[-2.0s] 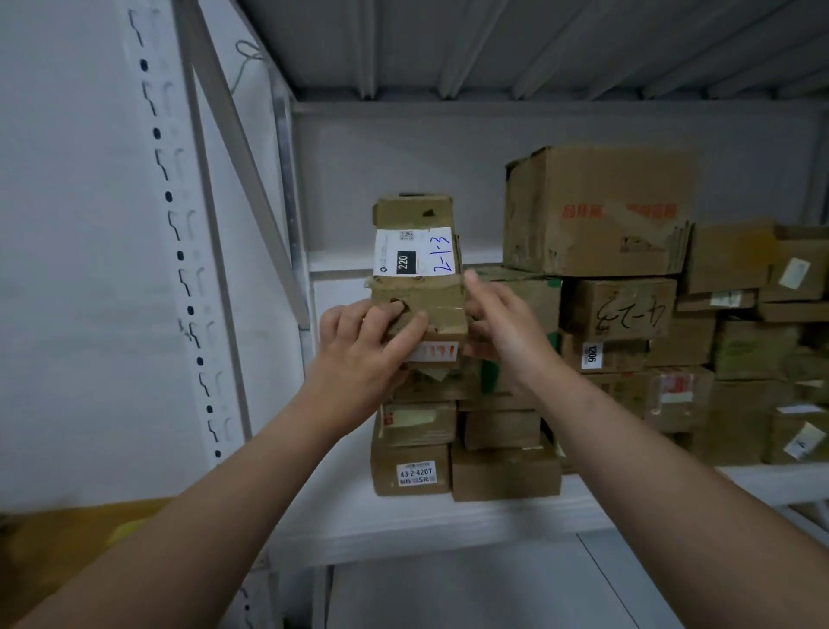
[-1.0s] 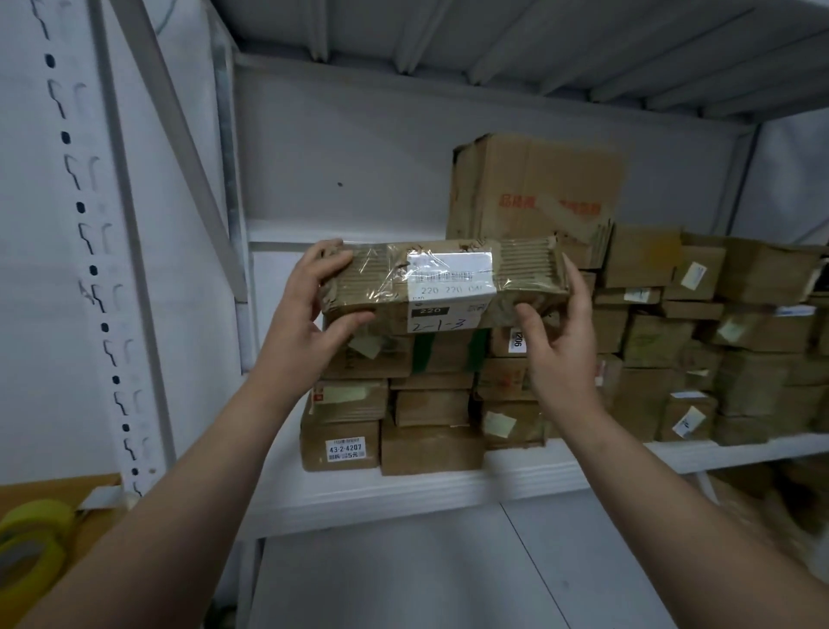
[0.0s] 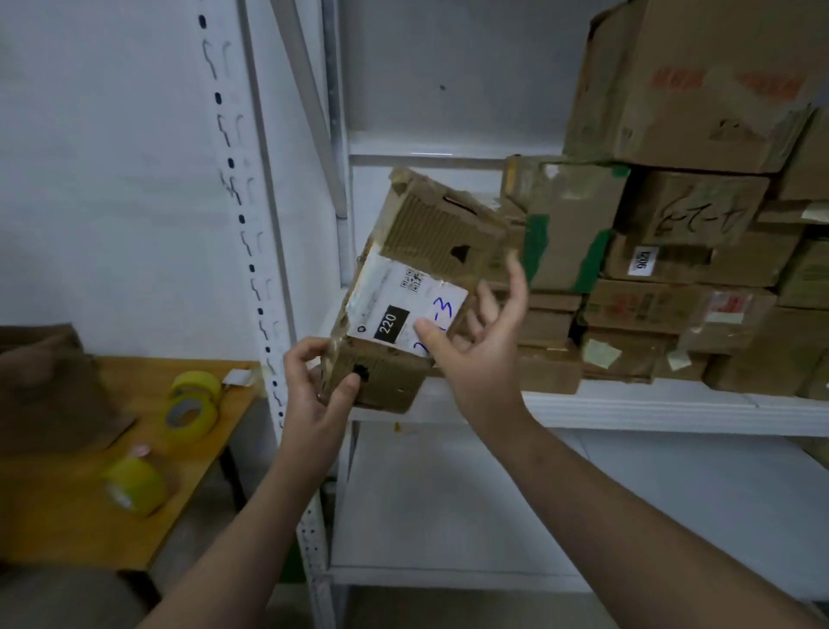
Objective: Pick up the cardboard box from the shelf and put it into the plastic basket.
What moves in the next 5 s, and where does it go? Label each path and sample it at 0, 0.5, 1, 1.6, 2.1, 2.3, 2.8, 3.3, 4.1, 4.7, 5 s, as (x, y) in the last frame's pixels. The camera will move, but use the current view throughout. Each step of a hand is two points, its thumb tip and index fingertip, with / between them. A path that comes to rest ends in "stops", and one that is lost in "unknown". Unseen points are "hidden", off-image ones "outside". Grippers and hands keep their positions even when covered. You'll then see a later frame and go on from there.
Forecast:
long narrow cardboard box marked 2-1-3: (417, 292) (312, 310) (334, 346) (333, 310) (381, 285) (381, 285) (381, 285) (381, 285) (381, 285) (381, 285) hidden
taped cardboard box marked 3-2-2: (461, 239) (461, 239) (461, 239) (461, 239) (478, 234) (485, 230) (488, 185) (454, 251) (469, 388) (770, 591) outside
left hand: (355, 376)/(336, 345) (359, 412)/(337, 332) (351, 387)/(355, 362) (378, 348)/(378, 315) (462, 255)/(439, 182) (462, 244)/(451, 197) (425, 214)/(410, 224) (407, 227)/(392, 237) (420, 357)/(425, 366) (680, 510)/(686, 526) outside
right hand: (420, 326)/(495, 254) (351, 378)/(350, 334) (388, 386)/(386, 362) (433, 352)/(426, 331) (530, 269)/(536, 244) (522, 241)/(532, 225) (516, 233)/(521, 221) (509, 250)/(511, 246) (521, 378)/(526, 348) (812, 583)/(798, 560) outside

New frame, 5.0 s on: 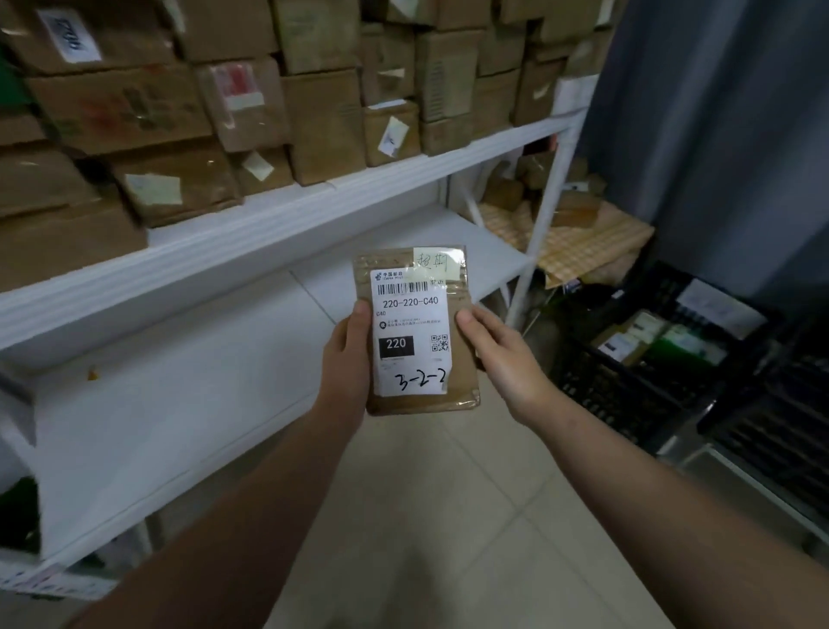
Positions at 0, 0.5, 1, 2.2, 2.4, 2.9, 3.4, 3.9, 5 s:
taped cardboard box marked 3-2-2: (417, 331) (582, 284) (644, 246) (694, 338) (682, 349) (677, 363) (677, 364) (679, 347) (679, 347)
left hand: (364, 303)/(390, 312) (557, 249)/(559, 270) (632, 236)/(627, 223) (651, 315)/(641, 327) (635, 331)/(632, 333) (636, 348)/(641, 341) (649, 358)/(648, 343) (685, 278)/(686, 272) (723, 67)/(707, 28)
right hand: (458, 310)/(448, 302) (623, 277)/(612, 276) (665, 255)/(667, 262) (676, 354)/(696, 321) (670, 364)/(680, 330) (666, 376)/(675, 368) (659, 371)/(678, 365) (710, 291)/(716, 291) (763, 62)/(758, 42)

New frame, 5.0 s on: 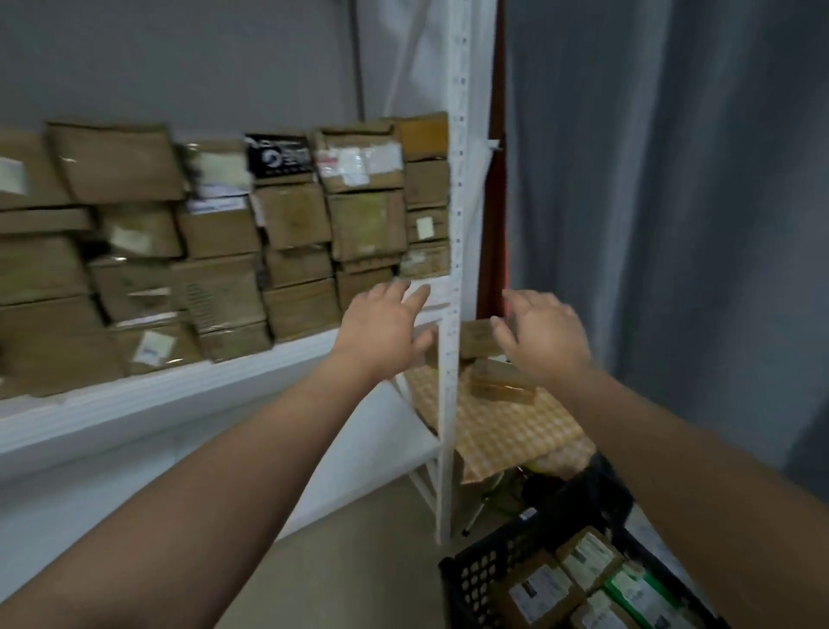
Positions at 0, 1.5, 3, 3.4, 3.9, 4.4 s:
left hand: (436, 321)/(427, 277) outside outside outside outside outside
right hand: (495, 314)/(505, 287) outside outside outside outside outside

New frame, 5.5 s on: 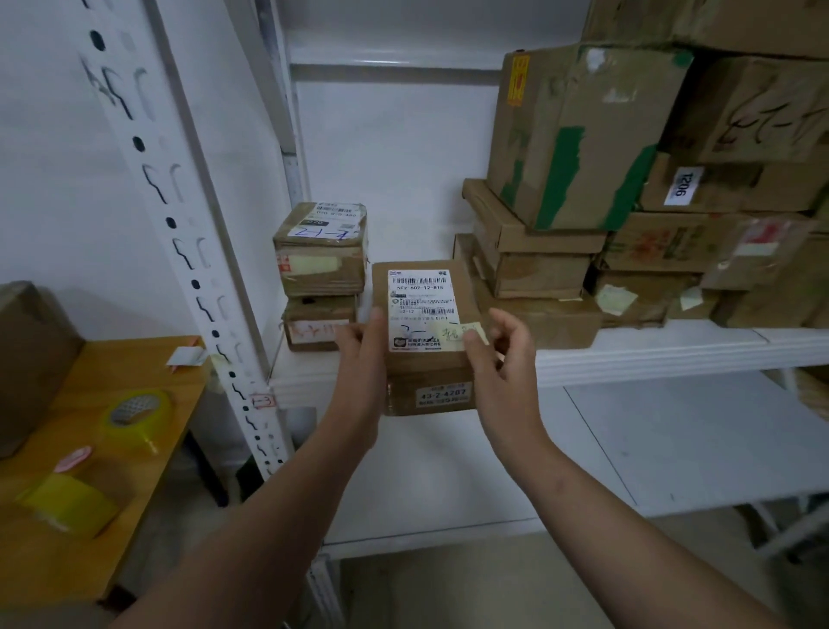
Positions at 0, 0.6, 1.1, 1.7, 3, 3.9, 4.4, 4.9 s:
flat cardboard box with 602 label: (427, 335) (459, 364) (553, 388) outside outside outside outside outside
left hand: (381, 306)/(382, 310) (407, 352)/(399, 343) (515, 383)/(502, 343) outside outside outside outside outside
right hand: (465, 328)/(479, 307) (538, 355)/(525, 371) (633, 388)/(610, 368) outside outside outside outside outside

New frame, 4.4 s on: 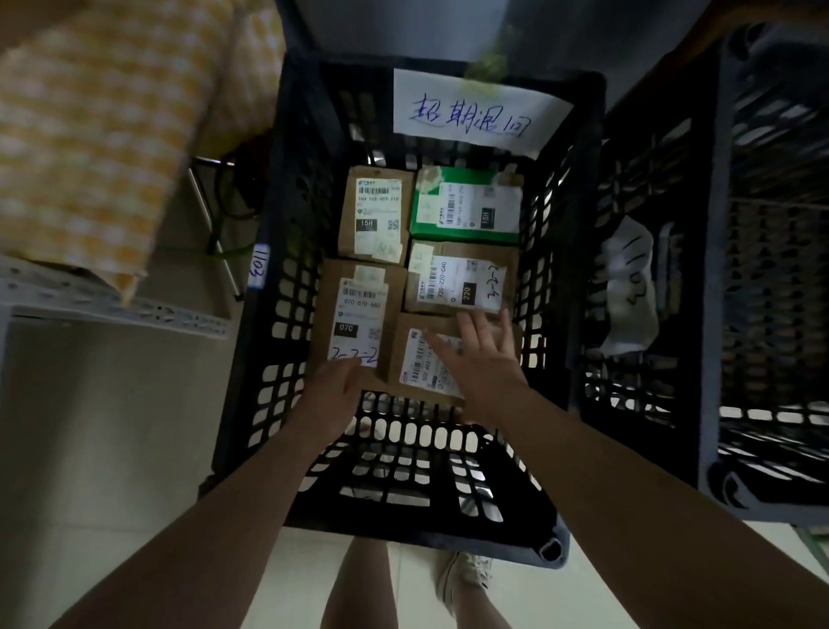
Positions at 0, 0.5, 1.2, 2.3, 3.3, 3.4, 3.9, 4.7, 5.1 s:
left hand: (356, 376)/(362, 356) (361, 383)/(378, 326) (315, 238)/(286, 139) unknown
right hand: (458, 410)/(425, 318) (459, 386)/(430, 321) (456, 222)/(452, 133) unknown

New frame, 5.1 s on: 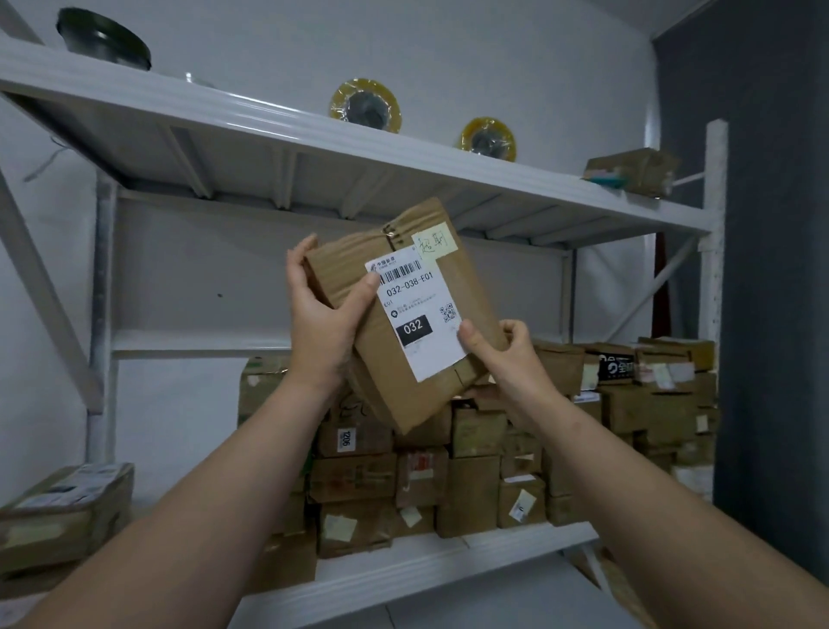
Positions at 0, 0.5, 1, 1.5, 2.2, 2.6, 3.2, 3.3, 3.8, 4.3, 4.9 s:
large cardboard box with red print and 032 label: (408, 311) (463, 349) (423, 391) (415, 562) outside outside outside outside outside outside outside
left hand: (381, 276)/(325, 236) (435, 339)/(387, 291) (403, 384)/(357, 353) (390, 556)/(362, 521) outside outside outside outside outside outside outside
right hand: (455, 326)/(481, 327) (499, 342)/(529, 319) (458, 380)/(490, 343) (444, 555)/(478, 516) outside outside outside outside outside outside outside

